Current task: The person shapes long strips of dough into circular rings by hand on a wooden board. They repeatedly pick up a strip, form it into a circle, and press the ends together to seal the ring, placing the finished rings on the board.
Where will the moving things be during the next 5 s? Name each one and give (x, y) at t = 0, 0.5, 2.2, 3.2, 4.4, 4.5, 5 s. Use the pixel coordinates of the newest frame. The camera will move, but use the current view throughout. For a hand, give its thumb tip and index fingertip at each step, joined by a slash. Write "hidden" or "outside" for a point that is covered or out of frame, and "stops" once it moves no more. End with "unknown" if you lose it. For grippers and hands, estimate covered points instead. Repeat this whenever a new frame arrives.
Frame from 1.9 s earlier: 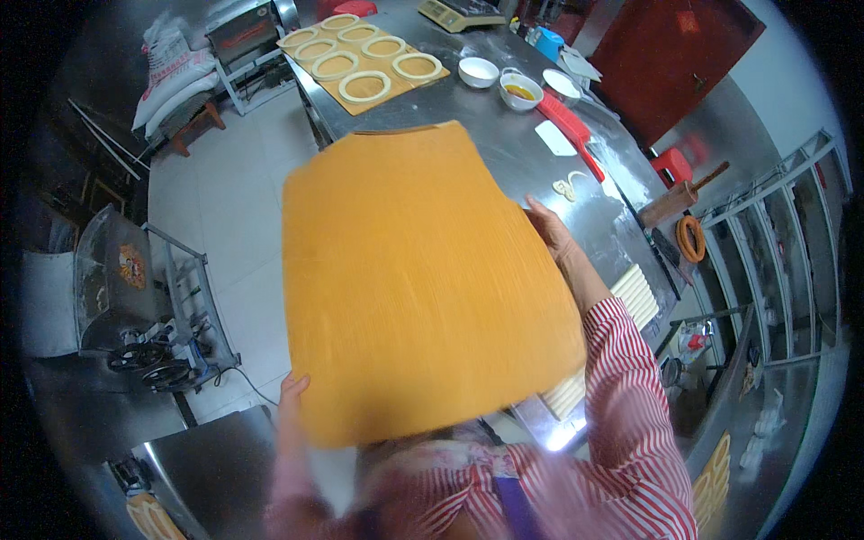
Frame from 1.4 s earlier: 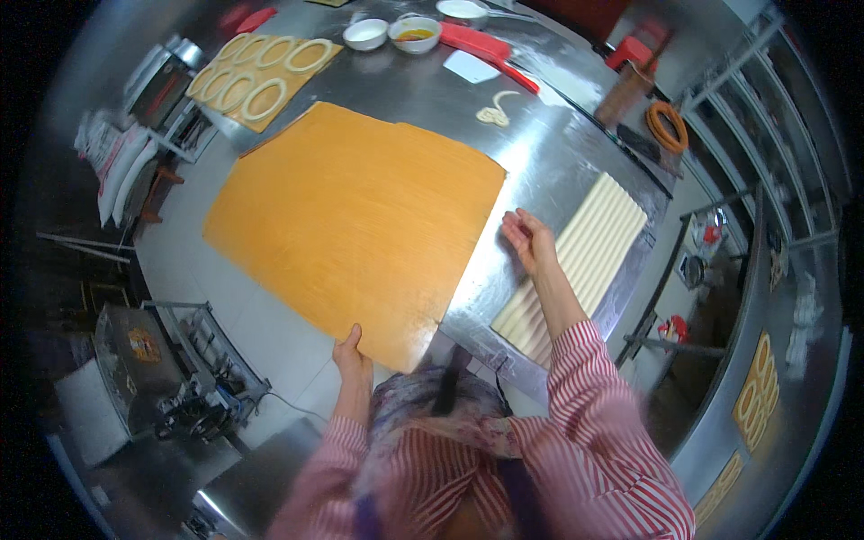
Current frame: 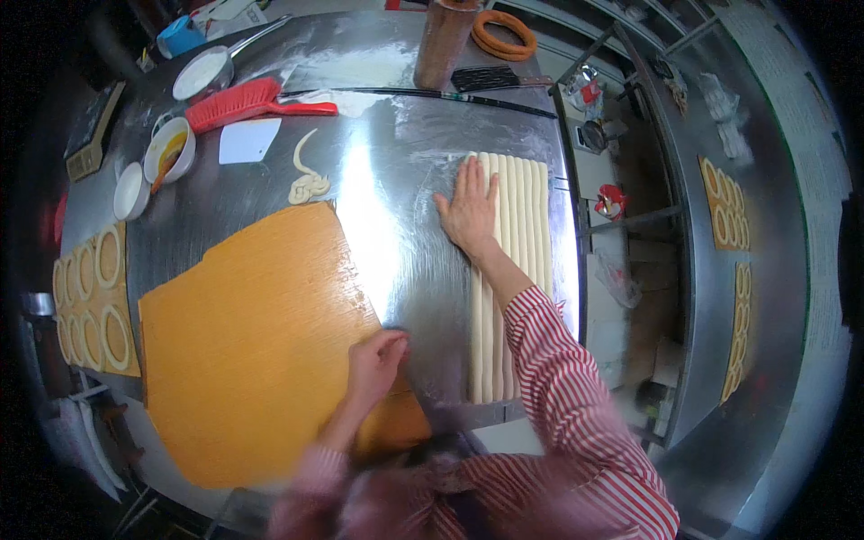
pale dough strip: (477, 277) (473, 269) (365, 327) (267, 213) (275, 215) stops
left hand: (401, 340)/(404, 335) (391, 222)/(395, 213) (296, 341)/(303, 325) (247, 274)/(245, 255) (301, 293)/(301, 268) (323, 313)/(328, 292) (310, 277)/(313, 263)
right hand: (436, 195)/(463, 163) (422, 182)/(443, 153) (450, 377)/(456, 363) (364, 251)/(358, 228) (343, 278)/(326, 257) (351, 288)/(334, 275) (317, 284)/(322, 259)

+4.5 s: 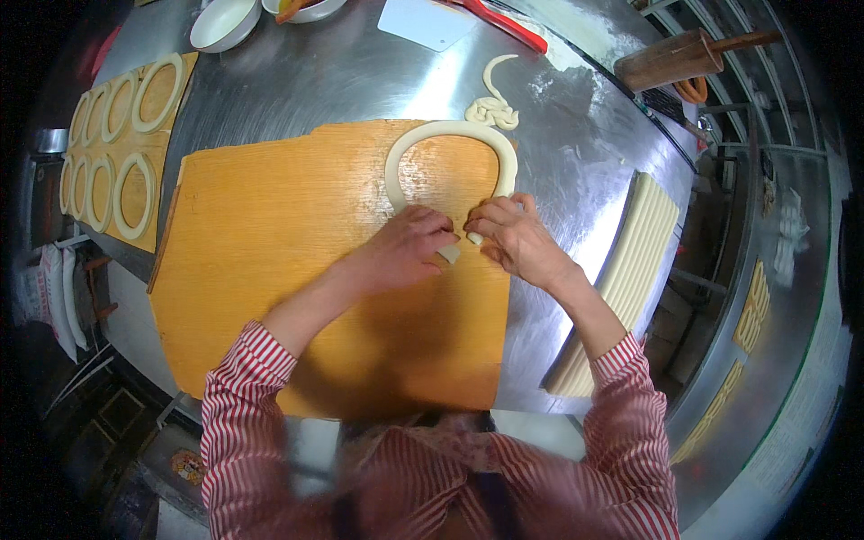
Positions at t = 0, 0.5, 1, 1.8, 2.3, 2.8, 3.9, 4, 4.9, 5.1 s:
left hand: (436, 259)/(456, 240) (448, 216)/(454, 200) (449, 232)/(451, 223) (470, 237)/(469, 216) (453, 238)/(454, 227) (462, 228)/(458, 219) (406, 225)/(410, 210) (405, 226)/(408, 213) (237, 445)/(225, 445) (240, 358)/(222, 346)
right hand: (484, 246)/(473, 224) (453, 229)/(465, 199) (483, 242)/(475, 202) (491, 221)/(488, 208) (483, 228)/(485, 218) (478, 226)/(477, 217) (468, 236)/(468, 211) (471, 240)/(474, 207) (487, 246)/(484, 231) (489, 244)/(485, 229)

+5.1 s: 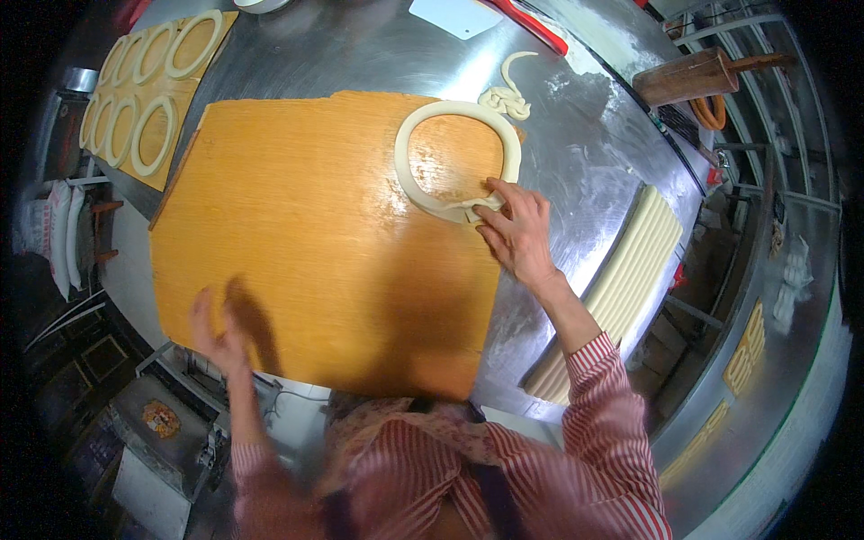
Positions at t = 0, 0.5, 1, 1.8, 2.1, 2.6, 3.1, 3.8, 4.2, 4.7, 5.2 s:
pale dough strip: (455, 107) (459, 108) (455, 107) (458, 108) (458, 108) (460, 109) (464, 106) (490, 124) (480, 118) (476, 115) (457, 108)
left hand: (224, 305)/(209, 289) (453, 216)/(454, 202) (458, 215)/(458, 205) (448, 203)/(471, 165) (466, 216)/(479, 186) (413, 134)/(399, 107) (383, 159)/(394, 144) (479, 128)/(490, 114) (475, 124)/(488, 105) (458, 123)/(471, 101) (439, 243)/(467, 219)
right hand: (485, 228)/(483, 212) (481, 208)/(478, 193) (478, 216)/(470, 202) (469, 227)/(465, 212) (502, 224)/(511, 199) (500, 153)/(520, 145) (539, 196)/(537, 157) (500, 148)/(507, 127) (497, 175)/(516, 152) (500, 152)/(513, 131) (553, 296)/(592, 278)

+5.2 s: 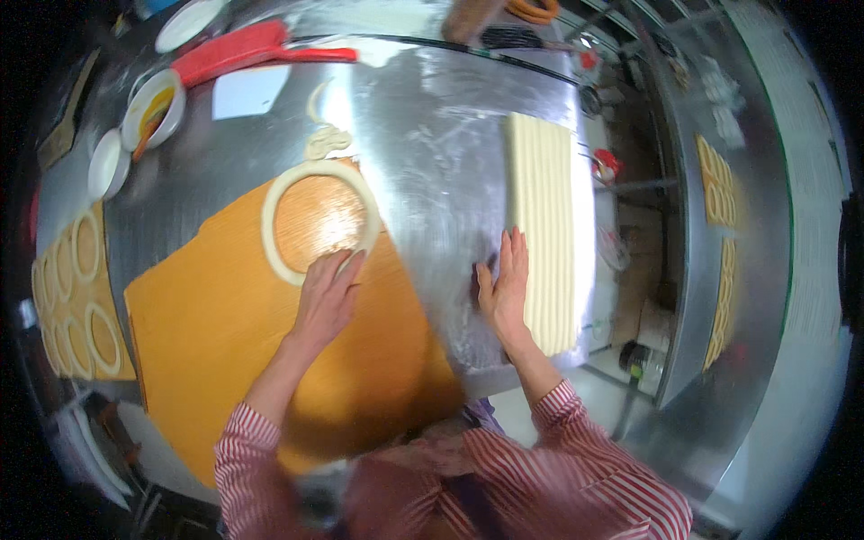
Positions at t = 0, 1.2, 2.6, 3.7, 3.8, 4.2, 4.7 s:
pale dough strip: (521, 224) (505, 223) (383, 325) (199, 200) (202, 198) (202, 199) (214, 192)
left hand: (354, 285)/(361, 254) (512, 160)/(525, 132) (312, 301)/(299, 293) (218, 277)/(219, 267) (227, 279)/(230, 269) (234, 257)/(234, 244) (237, 247)/(244, 237)
right hand: (481, 268)/(506, 233) (470, 304)/(494, 272) (451, 352)/(455, 336) (276, 258)/(259, 247) (277, 258)/(260, 248) (246, 265)/(247, 239) (247, 257)/(247, 229)

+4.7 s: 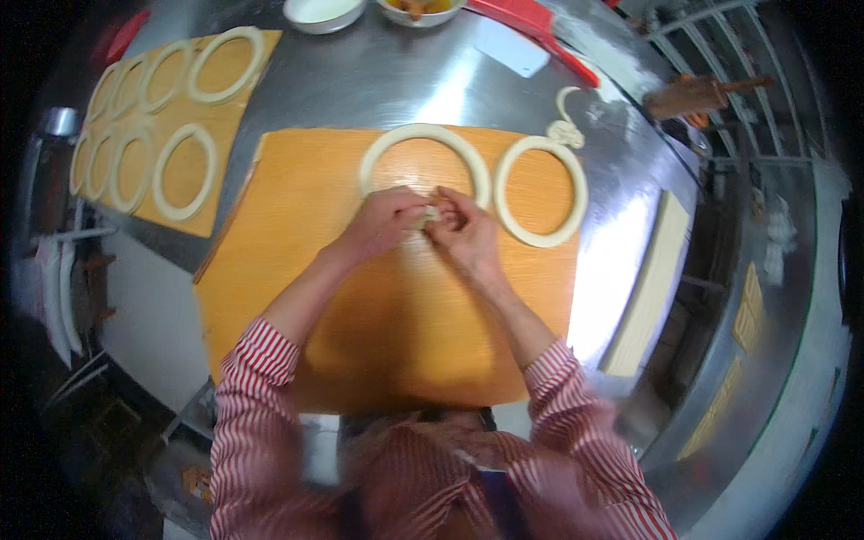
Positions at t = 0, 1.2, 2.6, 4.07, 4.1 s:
pale dough strip: (424, 131) (418, 157) stops
left hand: (416, 210)/(426, 202) (468, 260)/(463, 239) (461, 271)/(459, 262) (461, 270)/(456, 256) (461, 269)/(456, 255)
right hand: (425, 226)/(432, 194) (493, 255)/(481, 232) (479, 265)/(475, 252) (486, 259)/(483, 245) (485, 258)/(482, 245)

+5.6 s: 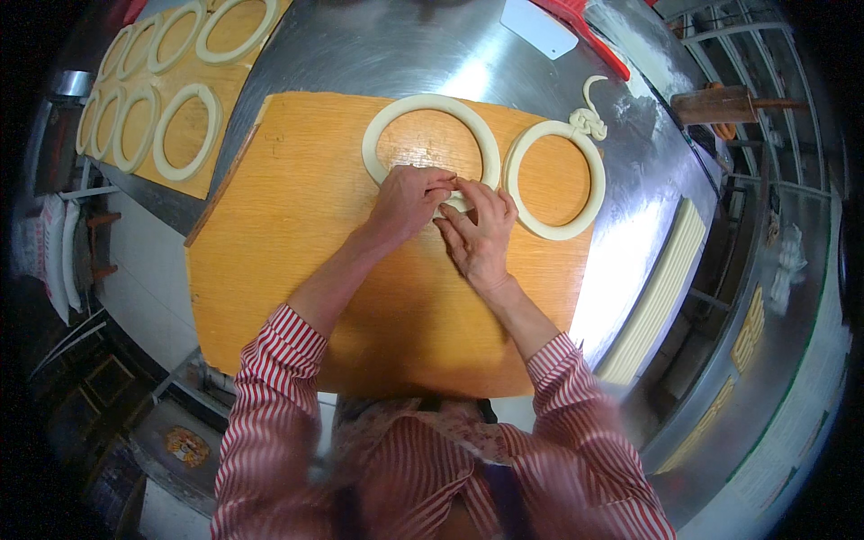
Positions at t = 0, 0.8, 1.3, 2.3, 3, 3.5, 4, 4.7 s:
pale dough strip: (431, 101) (429, 102) (445, 90) (457, 109) (451, 106) stops
left hand: (446, 191)/(449, 178) (443, 243)/(455, 218) (408, 121)/(399, 100) (449, 111)/(452, 92) (415, 126)/(412, 97) (422, 145)/(420, 119) (417, 203)/(424, 178) (609, 289)/(633, 266)
right hand: (444, 221)/(445, 210) (499, 150)/(510, 130) (484, 125)/(502, 118) (471, 126)/(481, 109) (453, 241)/(449, 213) (489, 160)/(505, 122) (538, 216)/(556, 189) (571, 341)/(605, 336)

